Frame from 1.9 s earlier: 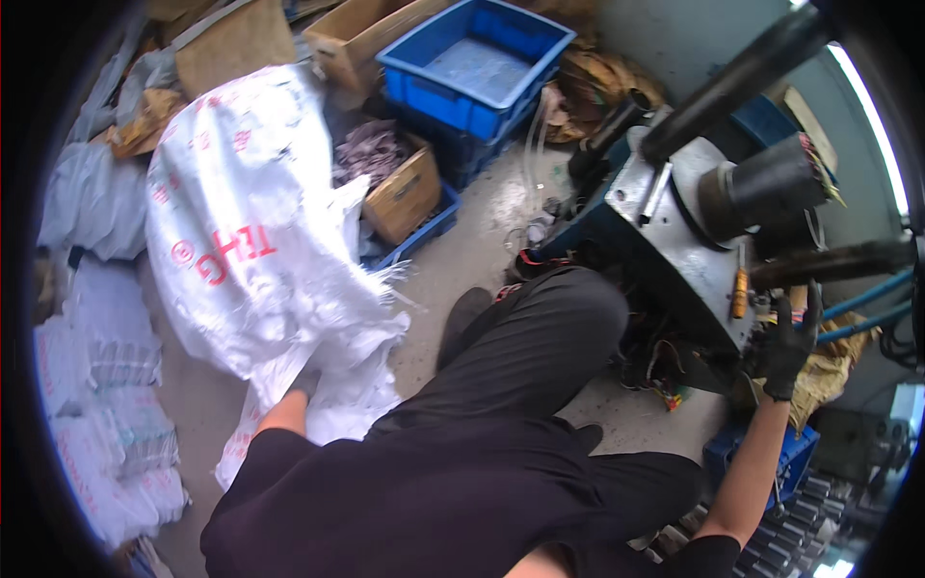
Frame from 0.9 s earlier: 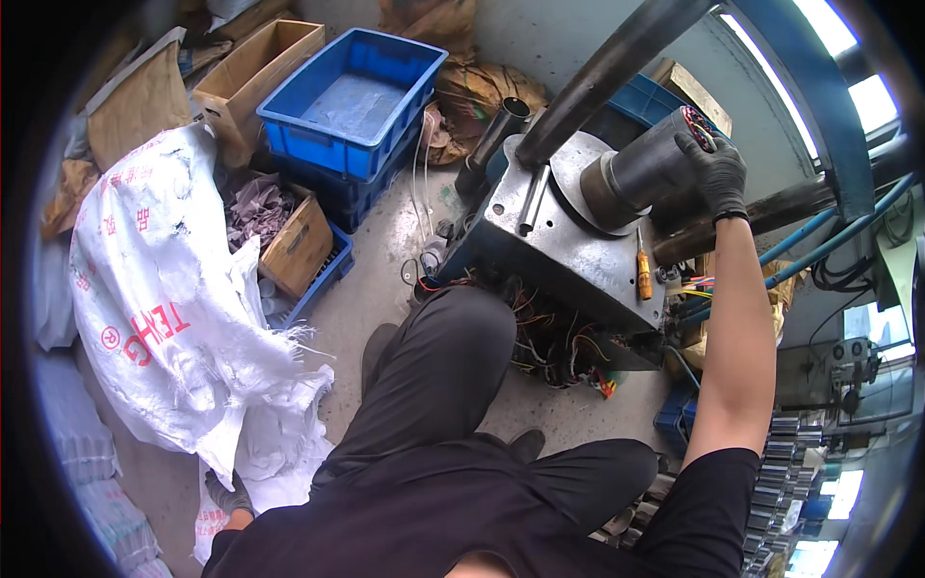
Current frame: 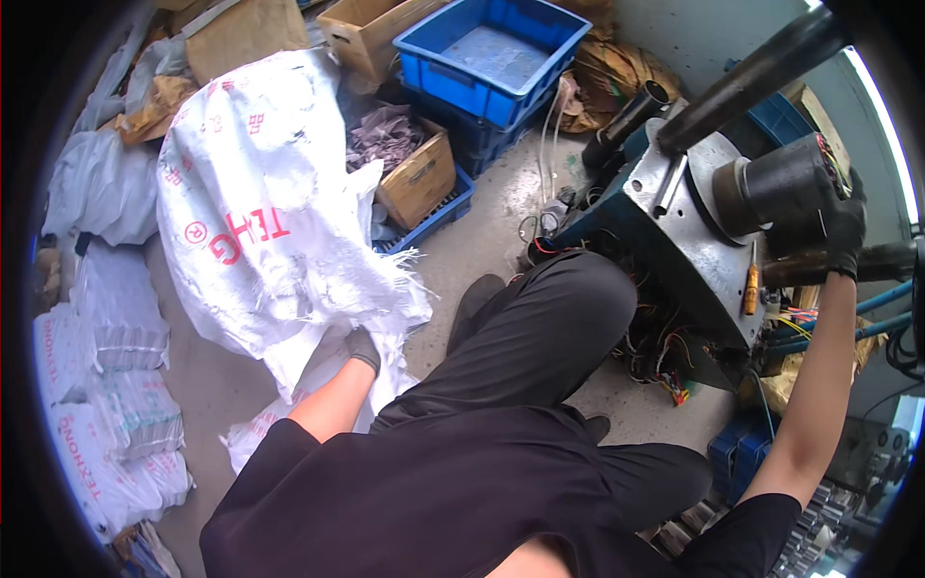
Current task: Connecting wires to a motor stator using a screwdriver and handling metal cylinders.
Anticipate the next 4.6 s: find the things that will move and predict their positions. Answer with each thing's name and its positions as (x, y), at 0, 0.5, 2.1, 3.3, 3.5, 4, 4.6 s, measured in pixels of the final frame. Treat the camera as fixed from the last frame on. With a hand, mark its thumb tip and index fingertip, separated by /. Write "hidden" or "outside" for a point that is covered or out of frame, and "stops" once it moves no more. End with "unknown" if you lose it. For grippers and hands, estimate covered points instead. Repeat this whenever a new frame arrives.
smaller white woven sack: (340, 379) (390, 339) (354, 377) (390, 352) (398, 340) (425, 337) (425, 337)
hollow metal cylinder: hidden hidden hidden hidden hidden (445, 297) (514, 222)
purple-grey wrapping paper: hidden hidden hidden hidden hidden (445, 297) (514, 222)
left hand: (422, 257)/(413, 254) (380, 299)/(385, 296) (246, 393)/(235, 394) (398, 328)/(394, 319) (405, 326)/(393, 309) (433, 286)/(437, 274) (498, 210)/(500, 189)
right hand: (822, 173)/(844, 169) (717, 342)/(715, 325) (703, 392)/(702, 386) (709, 400)/(709, 388) (707, 397)/(707, 385) (704, 390)/(705, 376) (697, 385)/(697, 373)

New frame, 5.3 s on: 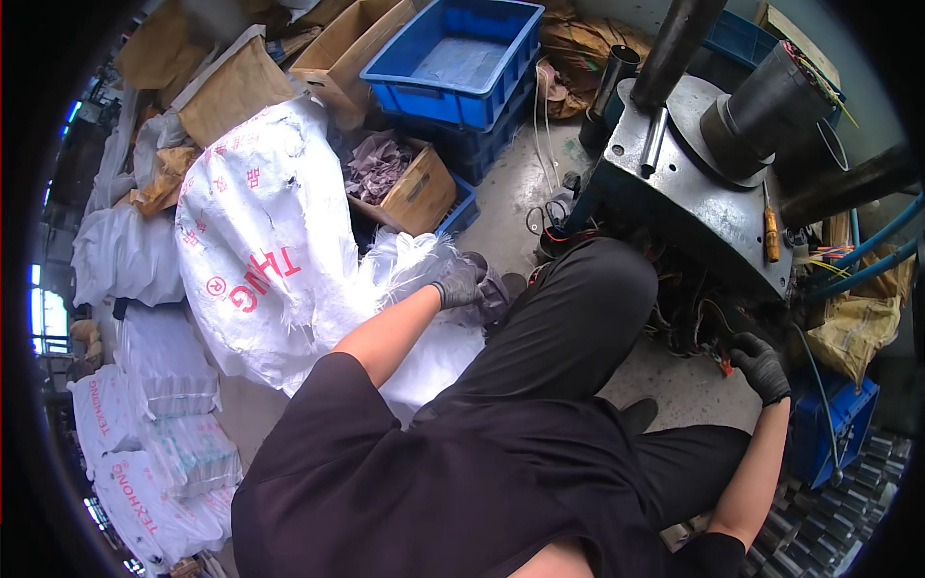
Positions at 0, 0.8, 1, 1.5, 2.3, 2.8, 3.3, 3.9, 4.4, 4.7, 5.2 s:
smaller white woven sack: (426, 340) (426, 340) (426, 340) (426, 340) (426, 340) (426, 340) (426, 340) (426, 340) (412, 354) (408, 343) (426, 334)
hollow metal cylinder: (488, 296) (486, 299) (477, 293) (466, 294) (456, 247) (497, 216) (536, 181) (530, 182) (521, 183) (510, 184) (510, 184)
purple-grey wrapping paper: (488, 296) (484, 296) (474, 275) (458, 294) (442, 258) (502, 250) (533, 176) (546, 187) (536, 196) (545, 208) (554, 220)
left hand: (476, 303)/(481, 281) (484, 265)/(476, 258) (475, 246)/(466, 242) (442, 276)/(436, 273) (425, 241)/(431, 237) (481, 232)/(490, 233) (520, 187)/(512, 169) (530, 204)/(541, 165) (413, 341)/(408, 339) (418, 423)/(414, 415) (458, 372)/(454, 358)
right hand: (732, 354)/(731, 341) (729, 360)/(729, 347) (728, 361)/(727, 348) (732, 365)/(731, 350) (731, 357)/(730, 342) (733, 367)/(733, 355) (735, 368)/(736, 354) (536, 204)/(521, 176) (562, 164)/(557, 165) (551, 170)/(559, 166) (550, 184)/(564, 163)

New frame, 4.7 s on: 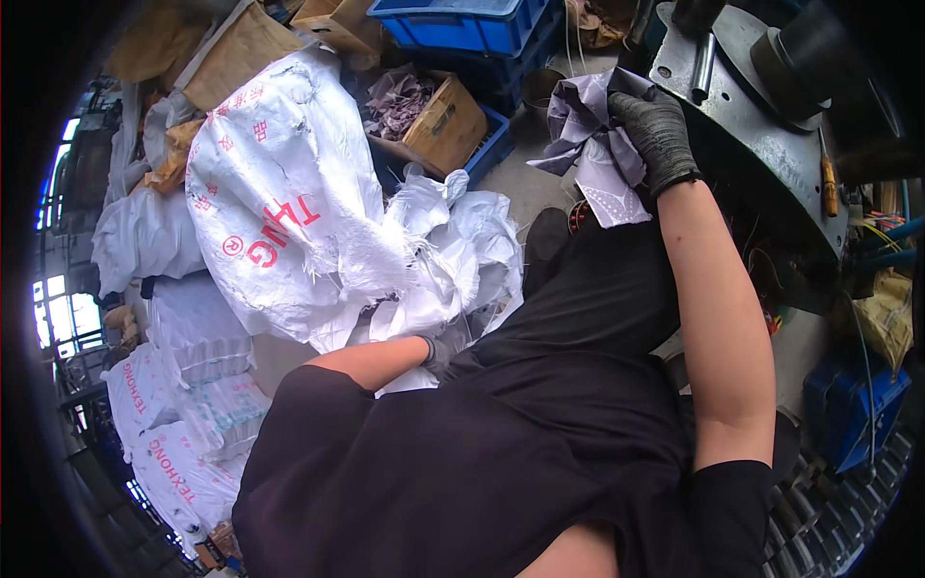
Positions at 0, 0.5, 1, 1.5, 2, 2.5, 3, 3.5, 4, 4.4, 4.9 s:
smaller white woven sack: (448, 282) (467, 272) (455, 279) (452, 289) (461, 284) (446, 291) (426, 302) (440, 311) stops
hollow metal cylinder: hidden hidden hidden hidden hidden hidden (423, 281) (438, 280) (458, 278) (508, 180) (540, 135)
purple-grey wrapping paper: (596, 137) (606, 150) (603, 136) (596, 132) (595, 138) (602, 140) (579, 133) (590, 142) (597, 146) (598, 138) (613, 123)
left hand: (457, 367)/(453, 358) (500, 313)/(496, 298) (488, 313)/(504, 292) (520, 275)/(526, 264) (481, 227)/(474, 212) (491, 201)/(488, 206) (442, 333)/(444, 339) (458, 291)/(461, 271) (436, 282)/(446, 281) (479, 203)/(490, 190) (541, 157)/(541, 123)
right hand: (601, 96)/(610, 93) (601, 110)/(614, 91) (616, 95)/(610, 89) (614, 89)/(608, 91) (618, 97)/(616, 94) (617, 97)/(613, 89) (593, 90)/(590, 84) (602, 104)/(598, 96) (607, 106)/(603, 97) (612, 100)/(612, 93) (639, 88)/(634, 82)

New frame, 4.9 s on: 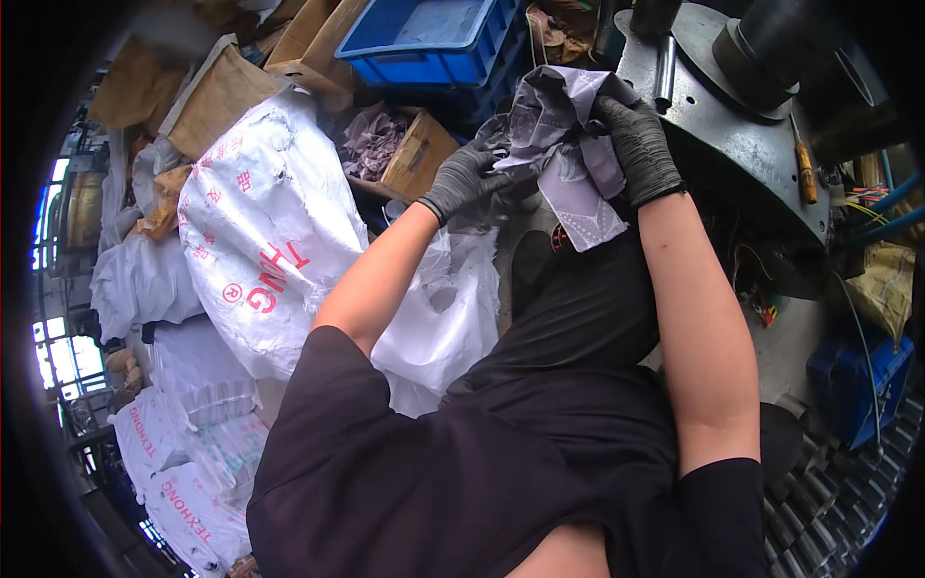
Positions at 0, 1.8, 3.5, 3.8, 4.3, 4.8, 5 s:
smaller white woven sack: (441, 318) (439, 328) (434, 347) (444, 339) (443, 341) (424, 328) (424, 328)
hollow metal cylinder: (502, 162) (491, 189) stops
hollow metal cylinder: hidden hidden (444, 294) (463, 290) (465, 292) (496, 285) (502, 277)
purple-grey wrapping paper: (568, 142) (562, 126) (543, 121) (571, 125) (562, 125) (560, 125) (567, 126)
left hand: (506, 183)/(502, 148) (462, 331)/(465, 299) (413, 321)/(415, 307) (472, 309)/(426, 283) (441, 292)/(435, 289) (453, 279)/(465, 279) (459, 278)/(471, 282)
right hand: (588, 102)/(584, 95) (580, 98)/(576, 84) (562, 84)/(554, 78) (598, 92)/(586, 81) (583, 90)/(579, 84) (582, 90)/(571, 82) (589, 93)/(580, 88)

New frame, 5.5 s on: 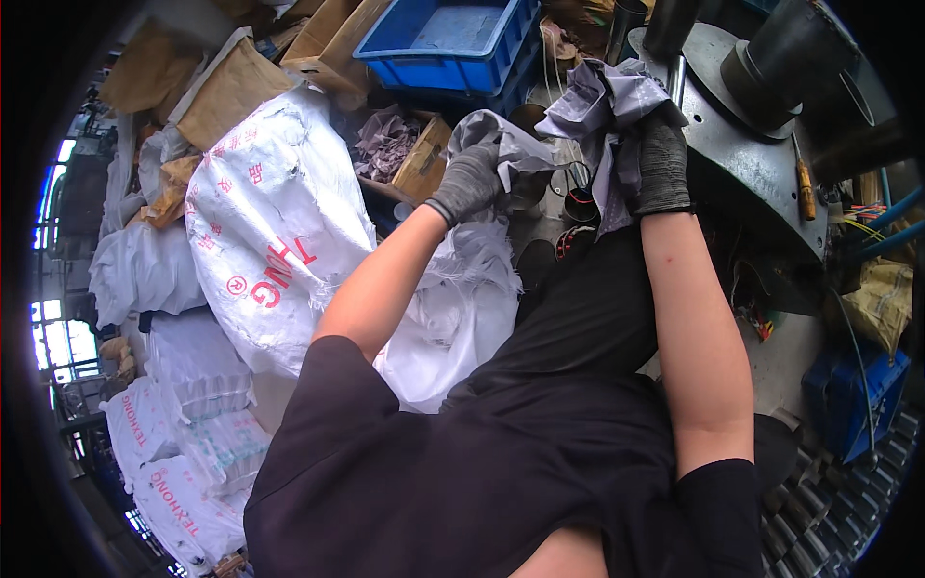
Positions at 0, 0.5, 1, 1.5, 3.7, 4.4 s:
smaller white woven sack: (448, 318) (448, 318) (448, 318) (445, 333) (445, 351) (445, 351)
hollow metal cylinder: (520, 181) (514, 162) (506, 142) (497, 119) (497, 119) hidden
hollow metal cylinder: hidden hidden hidden hidden (497, 285) (487, 250)
purple-grey wrapping paper: (607, 118) (619, 121) (558, 151) (558, 135) (550, 142) (546, 138)
left hand: (511, 184)/(515, 160) (515, 134)/(526, 108) (521, 167)/(513, 134) (450, 385)/(451, 366) (491, 304)/(498, 294) (482, 288)/(480, 264)
right hand: (615, 122)/(620, 95) (636, 100)/(614, 80) (568, 141)/(558, 113) (573, 130)/(573, 104) (576, 126)/(568, 108) (568, 126)/(564, 111)

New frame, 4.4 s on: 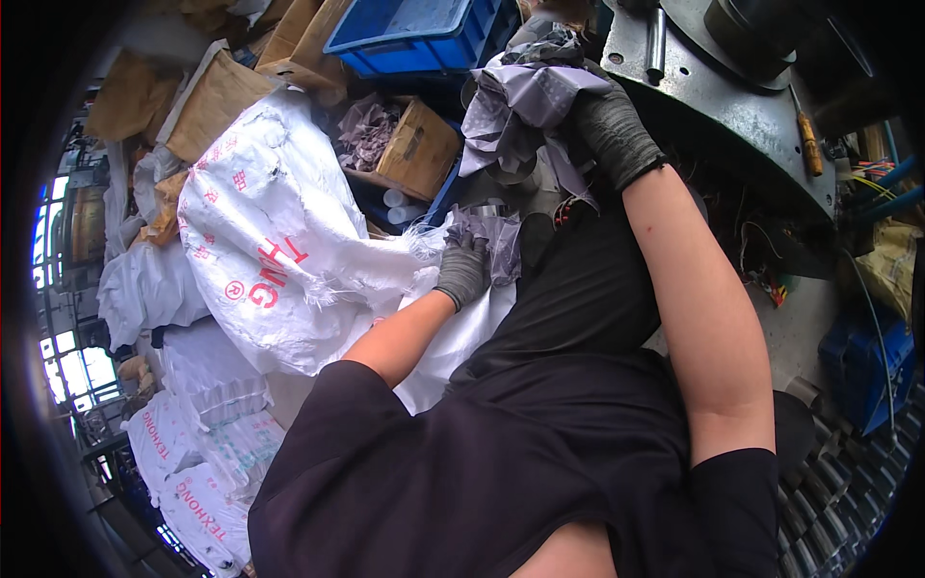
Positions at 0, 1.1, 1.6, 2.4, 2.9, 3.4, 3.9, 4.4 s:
large white woven sack with red lettering: (275, 236) (275, 236) (275, 236) (275, 236) (275, 236) (217, 265) (199, 246) (199, 229)
hollow metal cylinder: (487, 228) hidden (482, 102) stops
purple-grey wrapping paper: (532, 108) (487, 146) (569, 111) (428, 266) (382, 329) (352, 276) (279, 259) (307, 219)
left hand: (484, 267)/(480, 243) (419, 100)/(445, 85) (461, 141)/(501, 112) (408, 251)/(418, 195) (373, 303)/(386, 268) (329, 262)/(343, 227) (249, 237)/(270, 193) (306, 213)/(296, 204)
right hand: (553, 94)/(548, 80) (491, 130)/(466, 111) (574, 76)/(550, 61) (483, 171)/(482, 161) (391, 224)/(370, 195) (342, 191)/(361, 172) (345, 196)/(393, 178) (344, 158)/(368, 148)

